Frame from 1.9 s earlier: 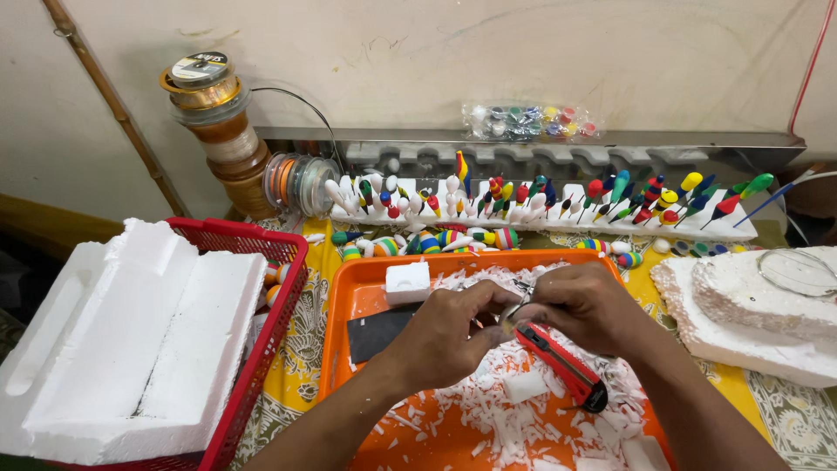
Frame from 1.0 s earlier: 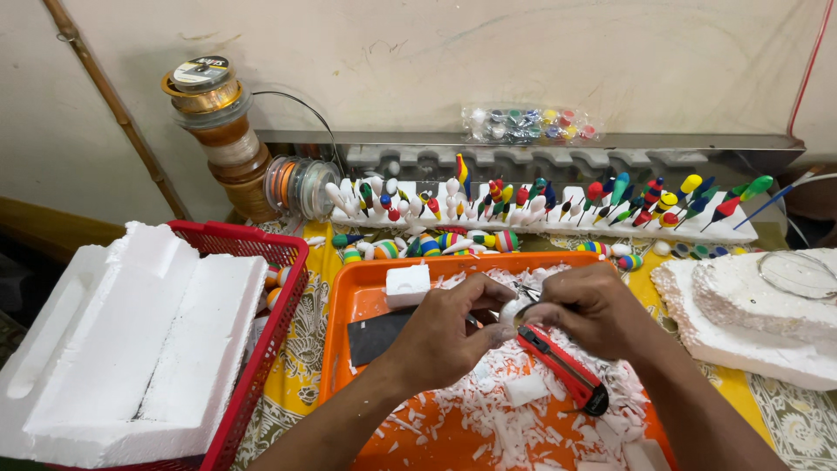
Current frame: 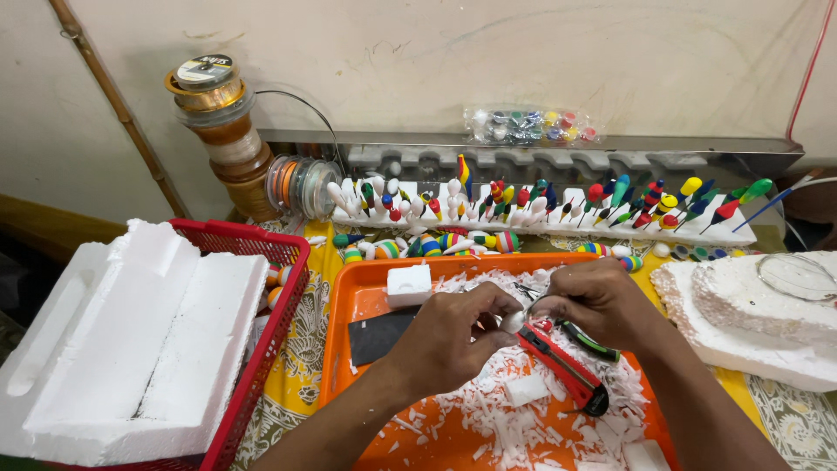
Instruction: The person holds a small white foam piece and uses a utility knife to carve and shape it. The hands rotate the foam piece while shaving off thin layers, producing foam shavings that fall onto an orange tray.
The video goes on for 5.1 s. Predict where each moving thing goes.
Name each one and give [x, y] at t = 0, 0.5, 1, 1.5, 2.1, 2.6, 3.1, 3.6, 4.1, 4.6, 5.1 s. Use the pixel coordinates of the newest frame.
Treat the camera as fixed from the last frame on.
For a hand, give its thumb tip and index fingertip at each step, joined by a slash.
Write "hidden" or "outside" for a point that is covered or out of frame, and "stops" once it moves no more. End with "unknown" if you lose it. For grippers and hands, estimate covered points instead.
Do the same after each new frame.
small white foam float on a thin stick: [513, 321] [515, 316] [513, 318] [498, 288] [517, 307] stops
small dark strip of sandpaper: [527, 314] [510, 331] [531, 301] [526, 279] [528, 301] [530, 298] [527, 301] [527, 299] [509, 324] [520, 310] [530, 299]
left hand: [514, 341]/[512, 318] [512, 335]/[512, 317] [515, 337]/[516, 312] [504, 309]/[502, 270] [515, 328]/[515, 295] [510, 324]/[511, 289] [518, 330]/[518, 302] [518, 329]/[516, 305] [519, 330]/[517, 313] [512, 331]/[520, 305] [508, 325]/[515, 299]
right hand: [534, 312]/[569, 316] [518, 329]/[535, 334] [533, 298]/[566, 308] [534, 277]/[542, 298] [527, 301]/[539, 325] [538, 299]/[539, 321] [533, 302]/[552, 321] [529, 319]/[539, 335] [517, 322]/[523, 331] [524, 308]/[554, 321] [535, 295]/[547, 323]

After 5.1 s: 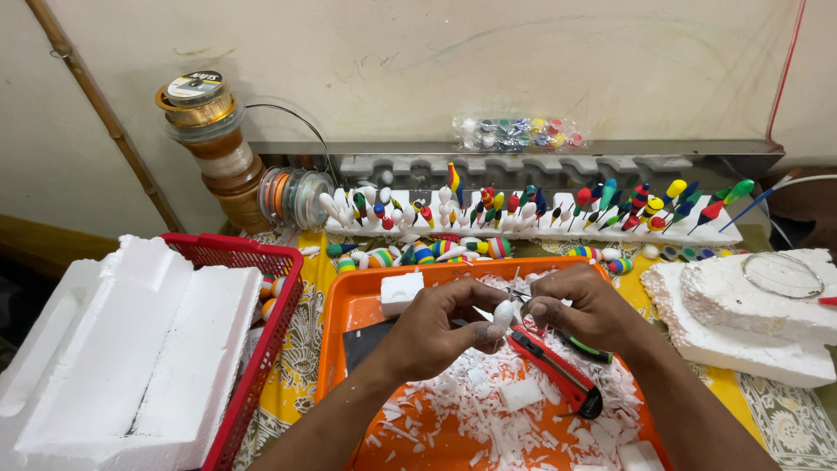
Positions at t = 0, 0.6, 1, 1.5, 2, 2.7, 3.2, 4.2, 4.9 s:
small dark strip of sandpaper: [522, 305] [518, 320] [524, 322] [521, 331] [523, 325] [523, 317] [526, 315] [521, 321] [505, 333]
left hand: [500, 331]/[507, 305] [504, 331]/[508, 311] [506, 336]/[508, 320] [508, 339]/[513, 323] [505, 334]/[517, 320] [507, 331]/[514, 315] [503, 317]/[511, 300] [506, 339]/[521, 306] [502, 341]/[519, 317]
right hand: [526, 300]/[539, 327] [515, 321]/[537, 334] [511, 334]/[534, 339] [513, 330]/[530, 336] [528, 326]/[526, 331] [525, 322]/[536, 332] [528, 320]/[547, 331] [524, 319]/[543, 324] [515, 336]/[512, 336]

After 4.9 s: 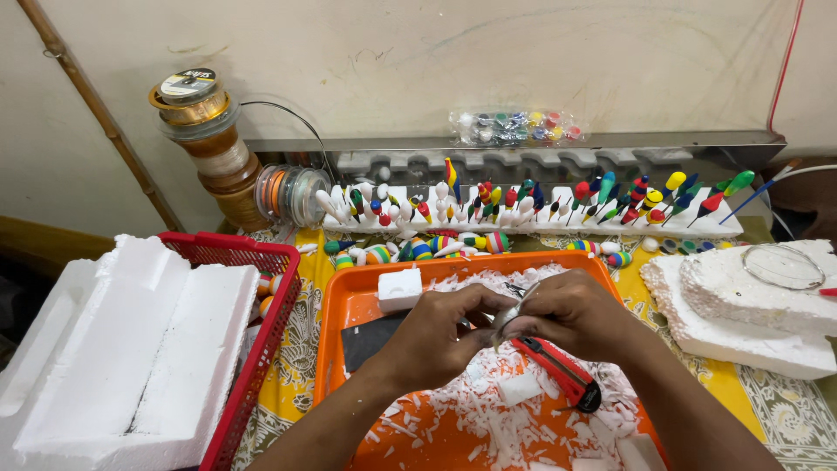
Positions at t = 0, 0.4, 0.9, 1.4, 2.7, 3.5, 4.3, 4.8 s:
small white foam float on a thin stick: [507, 317] [506, 316] [489, 296] [492, 309] [489, 295] [501, 303] stops
small dark strip of sandpaper: [501, 328] [499, 328] [534, 281] [518, 282] [505, 318] [494, 323] [519, 292] [495, 329]
left hand: [497, 337]/[515, 312] [501, 333]/[514, 313] [482, 313]/[501, 281] [497, 324]/[497, 311] [491, 312]/[493, 277] [507, 329]/[503, 299] [506, 337]/[505, 300] [493, 309]/[498, 295]
right hand: [511, 331]/[508, 332] [512, 321]/[521, 326] [541, 274]/[547, 307] [521, 279]/[520, 292] [508, 314]/[523, 329] [499, 320]/[511, 325] [522, 293]/[540, 309] [492, 322]/[512, 334]

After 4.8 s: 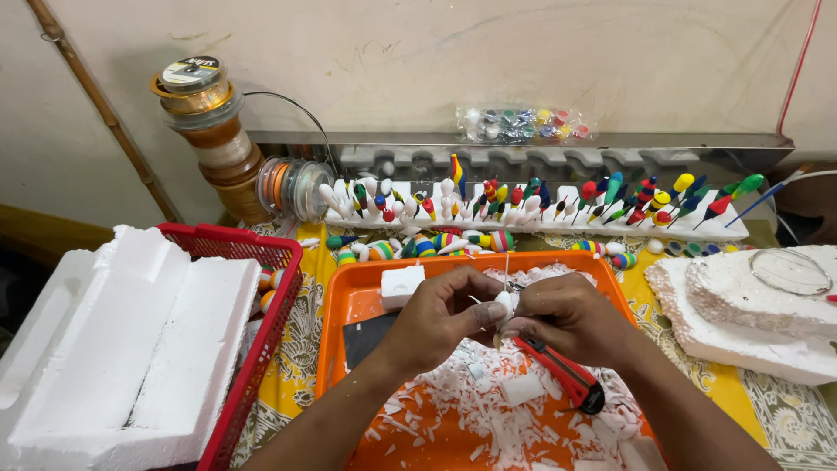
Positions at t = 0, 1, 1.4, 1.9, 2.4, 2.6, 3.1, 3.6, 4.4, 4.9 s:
small white foam float on a thin stick: [504, 306] [505, 308] [509, 315] [509, 313] [510, 317] [508, 315] [514, 318] [513, 315] [485, 302] [491, 299]
small dark strip of sandpaper: [502, 330] [513, 322] [507, 334] [516, 316] [510, 332] [508, 332] [511, 332] [521, 319] [521, 272] [525, 303]
left hand: [501, 309]/[506, 295] [499, 317]/[507, 296] [505, 319]/[512, 305] [505, 319]/[513, 304] [505, 324]/[511, 308] [503, 321]/[508, 306] [503, 321]/[508, 310] [501, 317]/[507, 308] [484, 287]/[496, 272] [489, 302]/[482, 250]
right hand: [500, 323]/[520, 335] [503, 323]/[526, 328] [505, 331]/[528, 336] [518, 308]/[538, 320] [507, 325]/[532, 325] [508, 331]/[534, 334] [508, 325]/[523, 326] [513, 317]/[530, 319] [527, 267]/[528, 290] [525, 301]/[525, 320]

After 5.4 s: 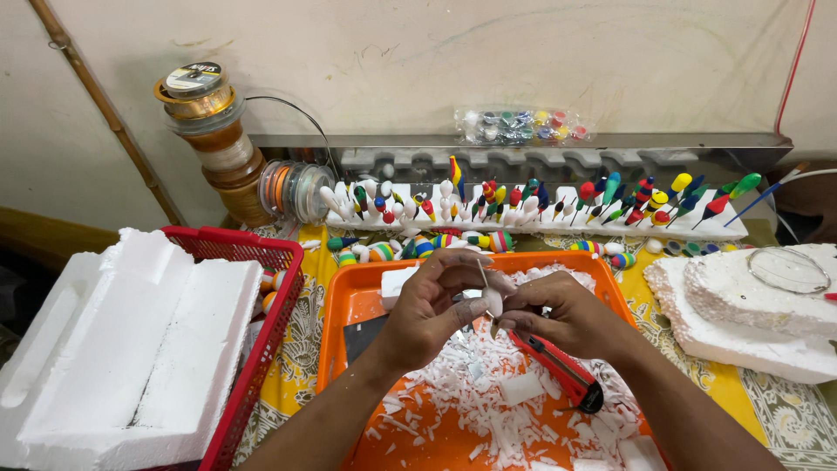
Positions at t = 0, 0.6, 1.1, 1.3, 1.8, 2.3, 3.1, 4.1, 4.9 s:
small white foam float on a thin stick: [492, 302] [496, 299] [495, 294] [492, 283] [486, 286] [489, 283] [481, 274] [472, 265] [471, 266]
small dark strip of sandpaper: [497, 324] [507, 294] [509, 285] [529, 271] [482, 265] [485, 263] [486, 262] [482, 266] [480, 265]
left hand: [487, 304]/[487, 262] [498, 306]/[505, 293] [493, 302]/[503, 289] [492, 300]/[489, 267] [491, 298]/[483, 275] [493, 295]/[480, 273] [487, 286]/[479, 273] [474, 275]/[468, 262] [473, 276]/[469, 264]
right hand: [503, 316]/[491, 315] [515, 292]/[505, 289] [517, 283]/[512, 278] [540, 275]/[536, 261] [501, 296]/[483, 271] [504, 286]/[485, 273] [499, 295]/[488, 259] [492, 303]/[484, 267] [489, 302]/[484, 268]

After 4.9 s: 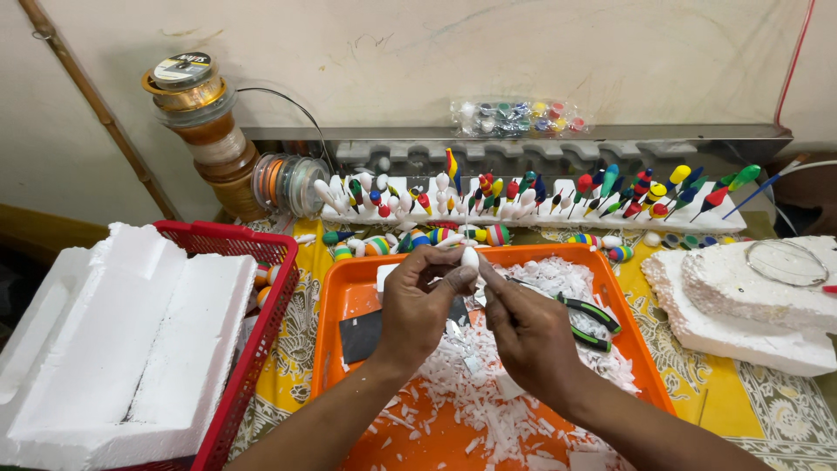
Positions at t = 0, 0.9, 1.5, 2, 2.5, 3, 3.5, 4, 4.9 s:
small white foam float on a thin stick: [469, 262] [489, 271] [479, 268] [479, 267] [479, 272] [475, 263] stops
small dark strip of sandpaper: [479, 260] [494, 242] [486, 255] [485, 256] [486, 259] [498, 244] [493, 248] [482, 255] [480, 260]
left hand: [471, 272]/[467, 260] [484, 282]/[483, 264] [473, 275]/[474, 264] [483, 276]/[476, 261] [484, 282]/[478, 265] [476, 277]/[470, 258] [462, 264]/[461, 249] [474, 270]/[472, 244] [473, 270]/[469, 253]
right hand: [487, 297]/[482, 264] [509, 279]/[498, 241] [494, 290]/[488, 254] [496, 291]/[490, 253] [492, 291]/[485, 254] [511, 280]/[502, 242] [502, 289]/[498, 248] [490, 288]/[482, 252] [489, 294]/[481, 258]

